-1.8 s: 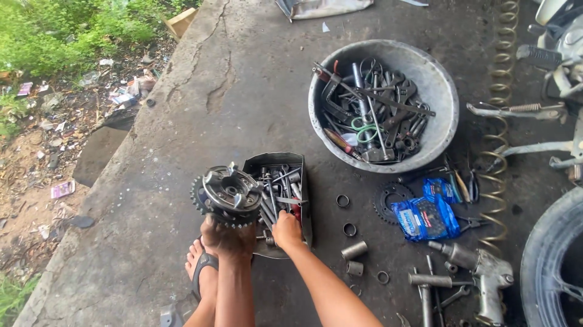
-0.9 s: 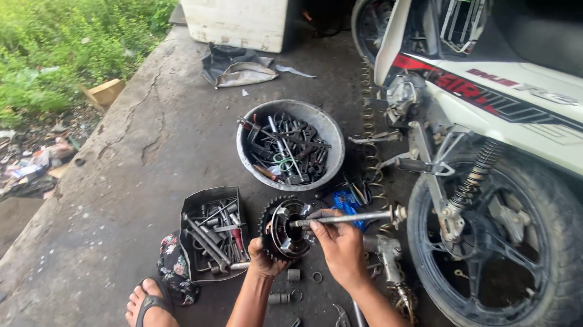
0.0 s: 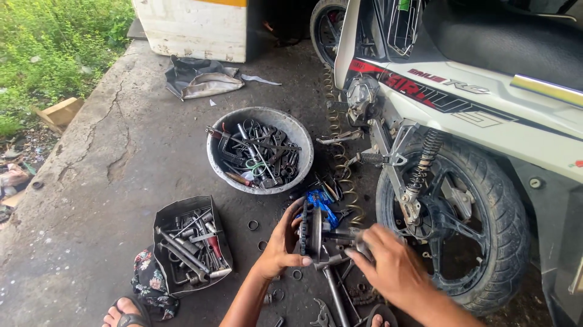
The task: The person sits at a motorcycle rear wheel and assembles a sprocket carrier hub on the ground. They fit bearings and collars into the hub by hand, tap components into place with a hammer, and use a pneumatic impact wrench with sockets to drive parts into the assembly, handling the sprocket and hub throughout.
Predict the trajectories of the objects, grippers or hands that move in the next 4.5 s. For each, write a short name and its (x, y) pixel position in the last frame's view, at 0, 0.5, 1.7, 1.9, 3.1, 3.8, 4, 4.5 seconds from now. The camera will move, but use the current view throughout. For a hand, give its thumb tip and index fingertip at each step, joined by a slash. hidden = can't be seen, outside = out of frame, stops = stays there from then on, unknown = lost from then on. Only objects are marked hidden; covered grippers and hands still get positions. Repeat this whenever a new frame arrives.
round metal sprocket carrier hub: (311, 233) (330, 271) (326, 247) (325, 246) (373, 242) (371, 242) (370, 243) (369, 236)
long steel axle bolt: (351, 238) (360, 263) (348, 243) (347, 243) (378, 236) (376, 236) (375, 237) (372, 229)
left hand: (307, 262)/(304, 197) (314, 303)/(339, 259) (308, 252)/(310, 243) (306, 253)/(308, 242) (364, 265)/(363, 256) (361, 264)/(363, 256) (361, 264)/(362, 256) (363, 260)/(347, 231)
right hand: (350, 255)/(360, 244) (360, 272)/(354, 259) (354, 257)/(349, 248) (354, 257)/(347, 247) (378, 233)/(375, 222) (374, 234)/(368, 221) (374, 234)/(369, 221) (374, 230)/(366, 216)

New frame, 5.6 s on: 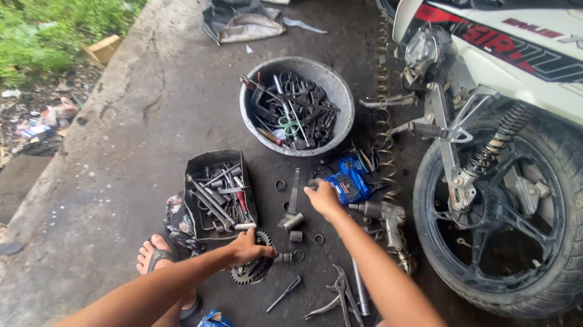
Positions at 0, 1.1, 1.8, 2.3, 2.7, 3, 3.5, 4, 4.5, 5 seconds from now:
round metal sprocket carrier hub: (252, 258) (325, 220) (325, 220) (314, 226) (309, 216) stops
long steel axle bolt: (294, 193) (267, 190) stops
gray pneumatic impact wrench: (389, 215) (381, 209) (402, 188) (416, 221) (374, 226) (353, 224) (337, 216) stops
left hand: (275, 252)/(255, 236) (313, 195)/(307, 190) (325, 174)/(331, 164) (319, 250)/(335, 210) (334, 229)/(341, 215) (328, 231)/(330, 216) (317, 228)/(322, 205) (311, 199)/(303, 207) stops
right hand: (305, 192)/(312, 189) (377, 224)/(378, 229) (398, 213)/(396, 212) (406, 253)/(401, 249) (370, 253)/(373, 257) (355, 248)/(365, 249) (340, 236)/(353, 238) (339, 239)/(341, 244) (335, 237)/(341, 243) (335, 236)/(341, 241)

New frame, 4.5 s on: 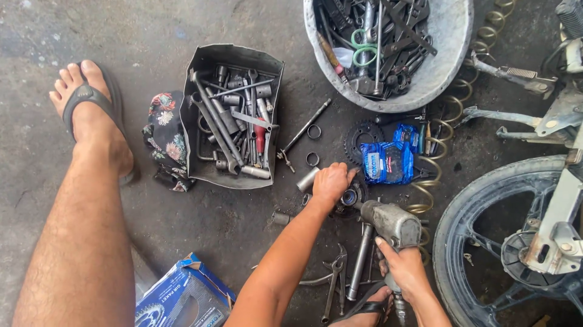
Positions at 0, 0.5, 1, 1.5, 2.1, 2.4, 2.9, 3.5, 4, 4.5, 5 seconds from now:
round metal sprocket carrier hub: (346, 195) (346, 195) (347, 195) (347, 205) (343, 208) (348, 208) (348, 200) (347, 200) (348, 201) (345, 201) (352, 217)
gray pneumatic impact wrench: (394, 224) (394, 225) (395, 224) (399, 226) (394, 245) (386, 243) (375, 237) (376, 237) (378, 236) (388, 231) (407, 237)
left hand: (356, 171)/(342, 174) (355, 171)/(341, 174) (356, 170)/(342, 173) (341, 179)/(331, 182) (346, 231)/(353, 217) (341, 231)/(353, 220) (349, 212)/(362, 200) (364, 179)/(349, 176) (365, 178)/(349, 175) (345, 174)/(331, 181) (362, 230)/(374, 208)
right hand: (377, 242)/(379, 249) (377, 241)/(379, 248) (377, 242)/(380, 247) (381, 242)/(380, 251) (376, 262)/(373, 270) (370, 260)/(367, 271) (365, 258)/(372, 271) (362, 254)/(365, 265) (362, 254)/(365, 265) (373, 249)/(373, 256) (391, 251)/(387, 257)

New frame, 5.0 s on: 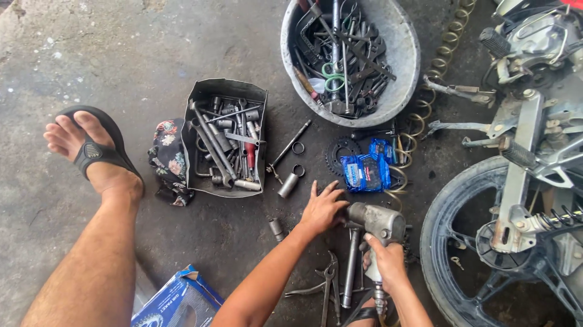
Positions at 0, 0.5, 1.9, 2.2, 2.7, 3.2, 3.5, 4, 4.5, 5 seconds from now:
gray pneumatic impact wrench: (381, 223) (369, 233) (360, 230) (361, 230) (358, 232) (369, 221) (383, 220) (369, 233) (363, 231) (361, 231)
left hand: (342, 222)/(351, 200) (331, 228)/(335, 213) (332, 182)/(325, 170) (336, 179)/(322, 185) (334, 179)/(319, 185) (313, 182)/(307, 192) (330, 207)/(322, 190) (331, 229)/(333, 215) (327, 231)/(333, 217) (332, 181)/(321, 184)
right hand: (368, 236)/(365, 243) (355, 250)/(352, 263) (346, 248)/(348, 260) (347, 247)/(350, 256) (345, 248)/(348, 257) (355, 237)/(357, 244) (368, 235)/(365, 244) (357, 251)/(357, 260) (353, 250)/(354, 263) (349, 249)/(353, 259)

